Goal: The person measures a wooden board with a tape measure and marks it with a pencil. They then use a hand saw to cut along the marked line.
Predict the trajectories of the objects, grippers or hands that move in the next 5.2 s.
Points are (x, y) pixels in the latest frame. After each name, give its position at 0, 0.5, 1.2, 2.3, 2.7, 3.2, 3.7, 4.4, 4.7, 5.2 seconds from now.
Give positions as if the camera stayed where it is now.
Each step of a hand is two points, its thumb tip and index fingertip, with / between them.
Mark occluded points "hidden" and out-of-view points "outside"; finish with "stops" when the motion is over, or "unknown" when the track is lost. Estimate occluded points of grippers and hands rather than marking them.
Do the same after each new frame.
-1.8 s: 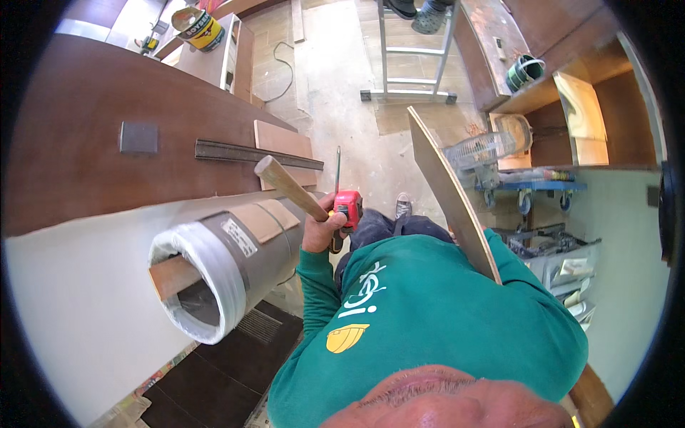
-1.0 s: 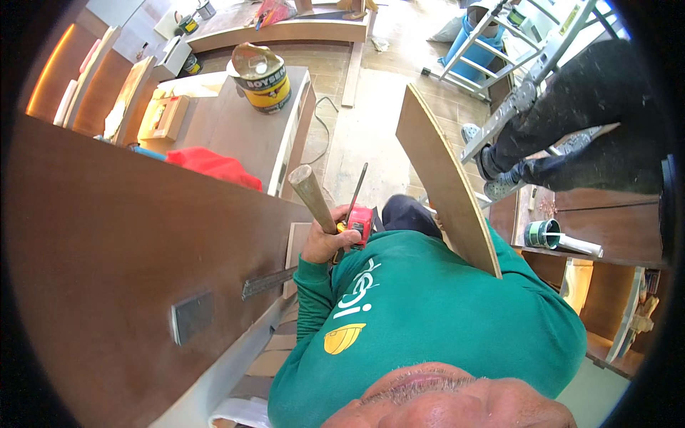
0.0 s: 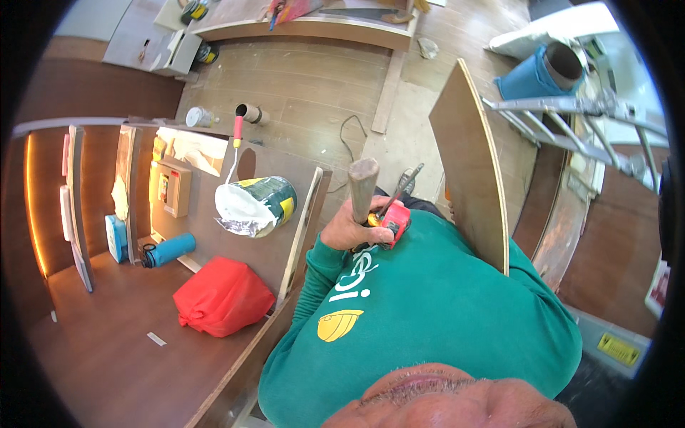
plywood board: hidden hidden hidden (240, 12) (203, 28) (184, 48) (194, 58) (223, 62) (234, 61) (235, 54)
wooden-handled claw hammer: (362, 201) (326, 94) (245, 73) (155, 51) (147, 69) (176, 50) (220, 46) (232, 46) (237, 23) outside
red tape measure: (394, 221) (357, 109) (276, 65) (180, 45) (165, 59) (184, 45) (219, 47) (232, 56) (237, 35) outside
black and yellow screwdriver: (385, 207) (346, 96) (265, 63) (170, 45) (157, 65) (183, 49) (223, 43) (234, 48) (238, 25) outside
orange cordless drill: hidden hidden hidden hidden hidden hidden hidden (212, 92) (210, 92) (201, 84)
left hand: (391, 240)/(396, 208) (365, 123)/(365, 104) (284, 74)/(284, 66) (180, 44)/(186, 51) (164, 57)/(171, 65) (183, 43)/(191, 51) (216, 48)/(224, 47) (234, 57)/(236, 61) (241, 35)/(242, 42) outside

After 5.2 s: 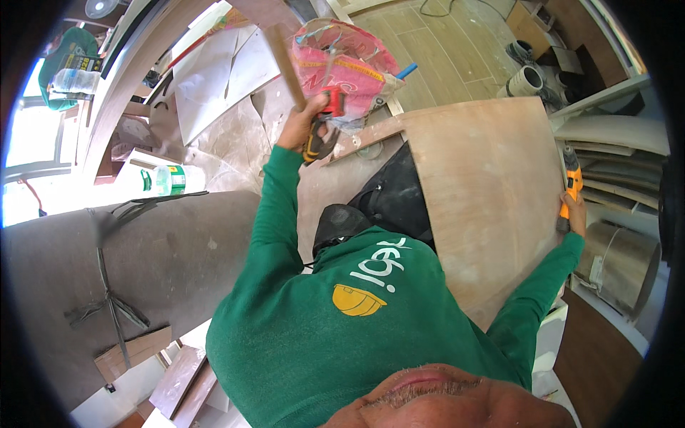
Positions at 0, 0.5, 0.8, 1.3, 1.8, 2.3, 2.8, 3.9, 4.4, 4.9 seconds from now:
plywood board: (487, 193) (463, 197) (464, 198) (478, 203) (472, 192) (472, 192) (472, 192) (472, 192) (483, 200) (474, 197)
wooden-handled claw hammer: (295, 91) (269, 120) (272, 122) (271, 136) stops
red tape measure: (333, 102) (285, 134) stops
black and yellow screwdriver: (319, 123) (283, 162) (281, 167) (282, 164) (284, 158) stops
orange cordless drill: (572, 182) (548, 162) (522, 156) (477, 150) (461, 157) (294, 140) (303, 141) (309, 142) stops
black and yellow pencil: hidden hidden hidden hidden hidden (502, 176) (487, 176) (466, 168) (566, 248) (568, 266)
left hand: (323, 94)/(330, 104) (290, 127)/(280, 133) (293, 132)/(276, 139) (355, 131)/(341, 100) (439, 177)/(442, 136) (296, 163)/(274, 148) (303, 164)/(288, 145) (439, 191)/(442, 177) (416, 132)/(401, 126) (376, 170)/(373, 161)
right hand: (565, 194)/(566, 190) (542, 186)/(552, 171) (525, 185)/(537, 166) (487, 185)/(496, 166) (472, 190)/(481, 179) (484, 176)/(492, 176) (497, 146)/(480, 148) (466, 154)/(449, 150) (559, 244)/(567, 244) (561, 263)/(566, 269)

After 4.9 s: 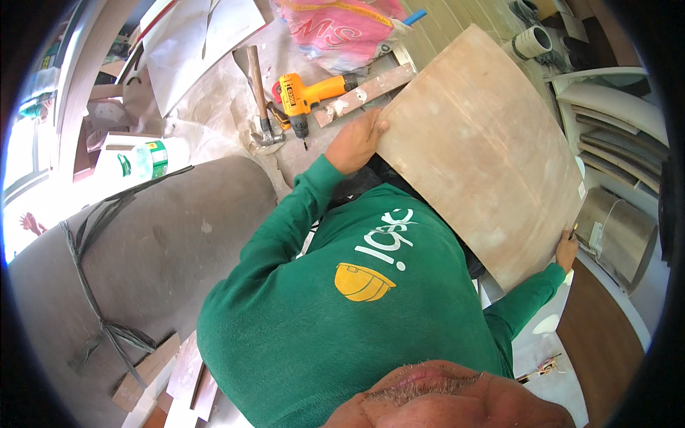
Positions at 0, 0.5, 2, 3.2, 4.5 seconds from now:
plywood board: (487, 155) (483, 155) (479, 154) (529, 174) (499, 184)
red tape measure: (277, 92) (277, 92) (275, 94) (461, 149) (404, 96)
black and yellow pencil: (572, 232) (569, 237) (585, 238) (481, 173) (533, 282)
left hand: (388, 124)/(382, 114) (368, 152)/(376, 121) (272, 108)/(277, 75) (456, 174)/(461, 127) (412, 90)/(408, 67)
right hand: (566, 228)/(569, 235) (563, 232)/(560, 237) (579, 230)/(579, 231) (472, 171)/(469, 158) (531, 275)/(527, 275)

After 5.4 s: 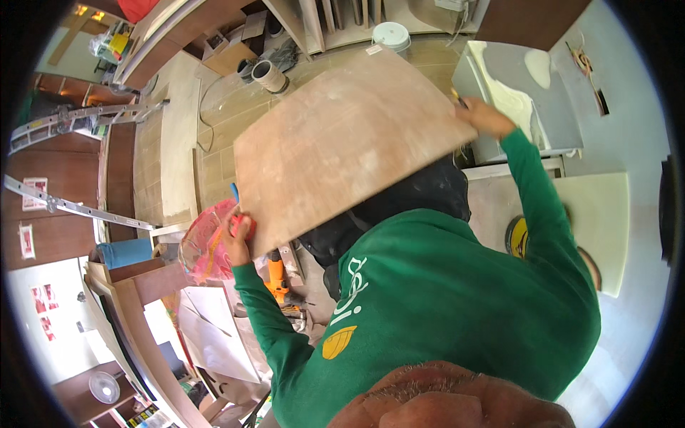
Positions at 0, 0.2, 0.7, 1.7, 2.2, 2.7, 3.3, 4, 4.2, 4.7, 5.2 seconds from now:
plywood board: (348, 144) (348, 160) (350, 160) (341, 157) stops
red tape measure: (242, 226) (258, 252) (274, 216) (385, 175) (404, 163) (365, 183) (297, 149) (282, 97) stops
black and yellow pencil: (460, 101) (468, 141) (450, 107) (412, 135) (466, 96) (450, 114) (442, 91) (427, 99) (424, 98) (429, 100) (454, 68)
left hand: (245, 219)/(237, 208) (258, 247)/(249, 238) (259, 214)/(263, 203) (398, 175)/(385, 158) (405, 168)/(395, 161) (376, 180)/(369, 174) (305, 142)/(301, 146) (288, 90)/(282, 96) stops
right hand: (449, 110)/(451, 109) (456, 157)/(458, 148) (436, 121)/(442, 114) (400, 151)/(409, 146) (457, 102)/(464, 108) (441, 121)/(447, 127) (429, 98)/(440, 97) (422, 107)/(430, 101) (421, 107)/(429, 100) (425, 106)/(432, 100) (447, 52)/(431, 63)

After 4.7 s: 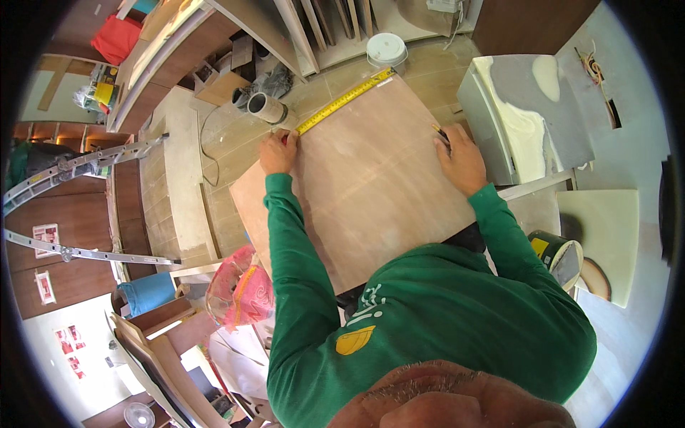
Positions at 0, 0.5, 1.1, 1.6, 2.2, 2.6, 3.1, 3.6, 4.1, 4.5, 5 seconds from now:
red tape measure: (286, 139) (283, 140) (285, 140) (283, 142) (282, 146) (282, 146) (283, 143) (290, 154) (293, 158) (292, 155) (291, 152)
black and yellow pencil: (442, 135) (468, 101) (341, 93) (341, 99) (334, 107) (328, 112) (322, 116) stops
left hand: (295, 131)/(288, 134) (294, 130)/(286, 137) (292, 132)/(286, 137) (292, 135)/(285, 140) (288, 138)/(284, 143) (290, 137)/(284, 143) (293, 139)/(285, 140) (299, 149)/(297, 150) (303, 151)/(300, 153) (301, 147)/(297, 147) (300, 145)/(295, 146)
right hand: (439, 142)/(445, 134) (460, 83)/(443, 95) (329, 91)/(329, 88) (329, 103)/(329, 98) (323, 115)/(322, 109) (319, 119)/(318, 115) (315, 122)/(313, 117) (317, 130)/(316, 127) (320, 132)/(319, 130) (319, 129)/(318, 126) (318, 128)/(317, 124)

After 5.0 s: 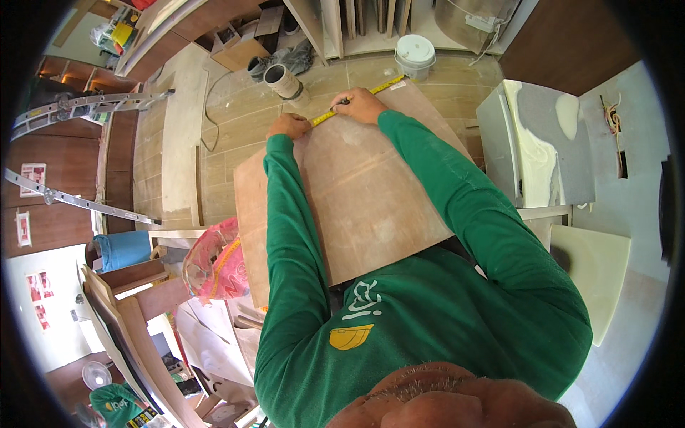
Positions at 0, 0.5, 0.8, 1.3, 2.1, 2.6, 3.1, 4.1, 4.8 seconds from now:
red tape measure: (300, 129) (298, 129) (299, 127) (299, 123) (459, 179) (480, 272) stops
black and yellow pencil: (342, 102) (341, 102) (342, 101) (372, 83) (476, 160) (495, 255) (491, 256) stops
left hand: (310, 124)/(305, 124) (308, 124)/(303, 124) (309, 124)/(303, 123) (307, 117)/(301, 118) (456, 147)/(456, 154) (441, 147)/(434, 153) (446, 156)/(432, 155) stops
right hand: (334, 110)/(333, 106) (334, 111)/(332, 107) (333, 110)/(333, 106) (353, 81)/(347, 79) (463, 152)/(461, 164) (485, 250)/(487, 258) (484, 254)/(485, 260) (483, 252)/(482, 256) (483, 251)/(482, 255)

